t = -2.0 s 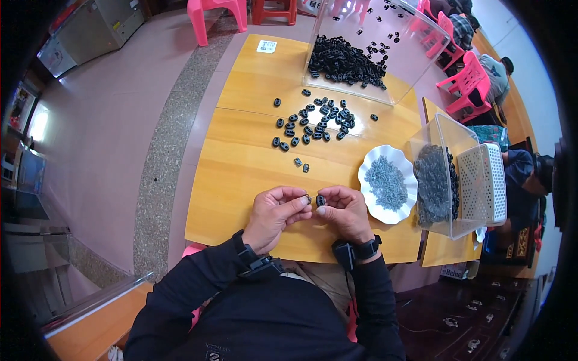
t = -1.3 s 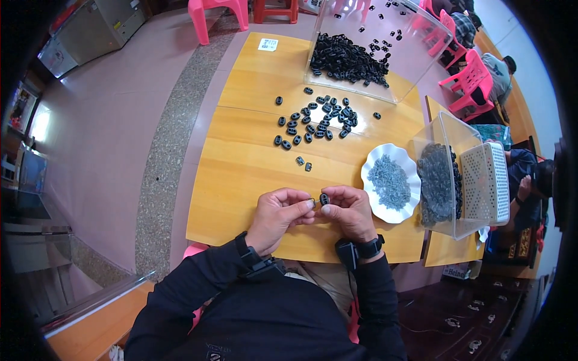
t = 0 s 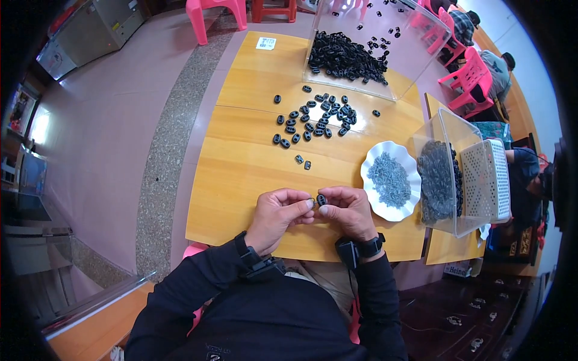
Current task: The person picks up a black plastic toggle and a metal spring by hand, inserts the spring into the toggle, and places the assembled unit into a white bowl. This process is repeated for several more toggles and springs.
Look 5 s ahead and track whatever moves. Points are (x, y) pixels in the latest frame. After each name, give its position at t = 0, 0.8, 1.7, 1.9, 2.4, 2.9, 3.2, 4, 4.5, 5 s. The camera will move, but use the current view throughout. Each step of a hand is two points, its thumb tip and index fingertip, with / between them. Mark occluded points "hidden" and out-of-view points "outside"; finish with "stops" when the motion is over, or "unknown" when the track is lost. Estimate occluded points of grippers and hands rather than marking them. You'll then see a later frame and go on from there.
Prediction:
right hand: (323, 209)/(320, 192) (323, 208)/(320, 194) (325, 209)/(321, 192) (323, 210)/(320, 193) (319, 212)/(319, 196) (320, 213)/(319, 198) (319, 215)/(318, 200) (320, 212)/(319, 195) (382, 197)/(384, 182) (448, 194)/(446, 191)

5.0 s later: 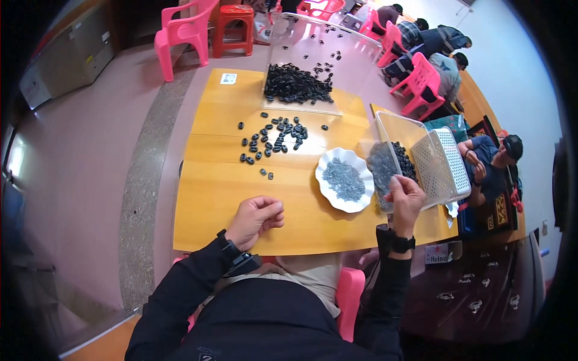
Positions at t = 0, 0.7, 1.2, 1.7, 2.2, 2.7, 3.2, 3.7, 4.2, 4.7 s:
small dark toggle insert: (270, 176) (270, 176) (269, 177) (281, 204) (286, 208) (286, 209) (286, 208) (287, 209) (292, 213) (297, 217)
small metal spring: hidden hidden hidden hidden hidden hidden (347, 179) (346, 180) (337, 191) (299, 218)
left hand: (278, 203)/(279, 206) (280, 206)/(282, 208) (277, 201)/(279, 202) (276, 203)/(279, 202) (282, 209)/(282, 211) (282, 209)/(282, 212) (282, 209)/(281, 211) (282, 210)/(282, 211) (282, 212)/(284, 212) (293, 220)/(295, 219)
right hand: (395, 178)/(393, 177) (298, 158)/(298, 151) (277, 181)/(276, 176) (283, 203)/(281, 197) (336, 191)/(338, 183) (343, 186)/(345, 187) (349, 182)/(349, 181) (351, 184)/(349, 181) (339, 194)/(337, 191) (302, 220)/(304, 215)

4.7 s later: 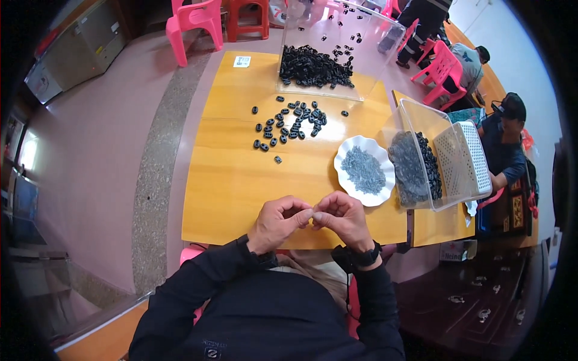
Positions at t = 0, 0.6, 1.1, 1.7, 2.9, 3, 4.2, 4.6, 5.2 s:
small dark toggle insert: (312, 211) hidden hidden hidden (323, 192) (319, 195) (314, 193) stops
small metal spring: (314, 212) hidden hidden hidden (325, 195) (319, 197) stops
left hand: (308, 213)/(311, 213) (306, 210)/(304, 210) (308, 206)/(306, 209) (303, 205)/(302, 210) (316, 192)/(317, 188) (312, 193)/(313, 191) (308, 196)/(310, 193) stops
right hand: (318, 214)/(320, 208) (314, 212)/(314, 206) (315, 210)/(318, 203) (355, 180)/(358, 175) (329, 197)/(331, 191) (325, 198)/(327, 192) stops

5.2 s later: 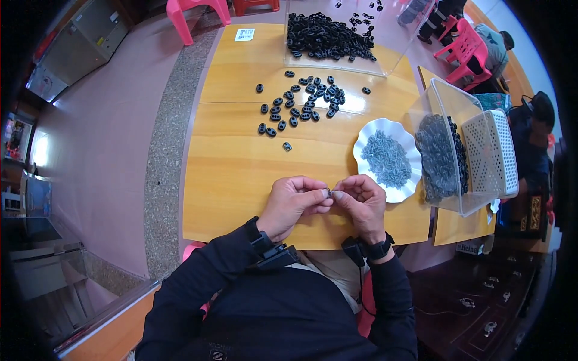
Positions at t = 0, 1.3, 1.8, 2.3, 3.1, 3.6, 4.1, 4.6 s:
small dark toggle insert: (329, 191) (328, 196) (330, 190) (327, 192) (298, 176) (297, 171) (295, 174) (295, 176)
black oval toggle shell: (315, 116) (315, 116) (315, 116) (315, 116) (315, 116) (320, 120) (319, 153) (318, 160)
left hand: (323, 191)/(325, 187) (324, 197)/(326, 193) (321, 190)/(325, 187) (321, 191)/(324, 188) (293, 176)/(297, 170) (291, 172)/(295, 167) (291, 176)/(293, 171) (290, 178)/(292, 172)
right hand: (338, 194)/(342, 184) (334, 197)/(336, 195) (338, 192)/(335, 183) (335, 192)/(330, 191) (326, 146)/(329, 142) (323, 122)/(325, 116) (324, 159)/(319, 145) (320, 168)/(319, 154)

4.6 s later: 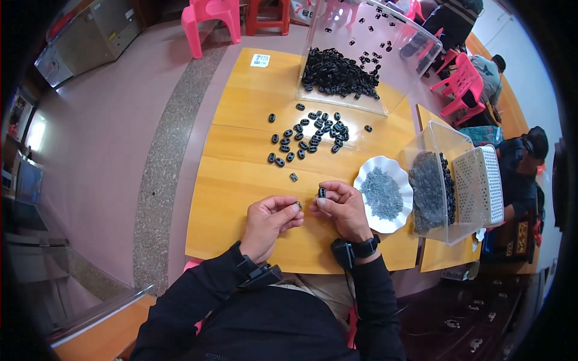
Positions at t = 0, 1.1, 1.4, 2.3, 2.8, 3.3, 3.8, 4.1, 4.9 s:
small dark toggle insert: (299, 205) (304, 210) (304, 211) (306, 213) (306, 213) (306, 213) (308, 214) (308, 214) hidden
black oval toggle shell: (322, 192) (317, 207) (315, 209) (315, 210) (314, 211) (313, 211) stops
left hand: (295, 206)/(297, 201) (299, 212)/(301, 206) (300, 212)/(301, 206) (301, 213)/(302, 210) stops
right hand: (322, 200)/(321, 186) (317, 216)/(315, 199) (314, 219)/(314, 202) (315, 220)/(314, 202) (314, 220)/(312, 203) stops

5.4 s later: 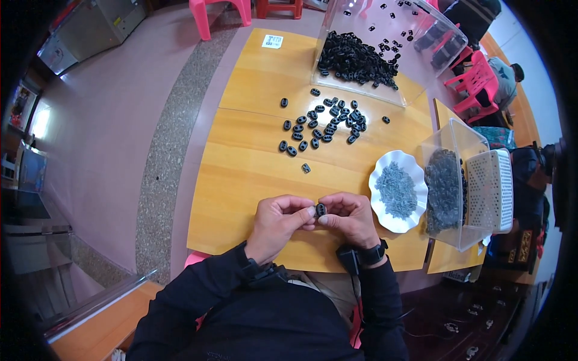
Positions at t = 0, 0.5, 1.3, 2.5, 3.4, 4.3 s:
black oval toggle shell: (321, 210) (320, 212) (321, 217) (322, 214) (365, 228) hidden
left hand: (311, 210)/(313, 205) (310, 211)/(313, 206) (312, 216)/(315, 212) (315, 209)/(324, 205) (323, 227)/(329, 222) (323, 218)/(326, 214)
right hand: (323, 218)/(320, 202) (322, 219)/(320, 205) (322, 227)/(320, 210) (322, 223)/(322, 206) (364, 235)/(371, 225) (356, 154)/(355, 149)

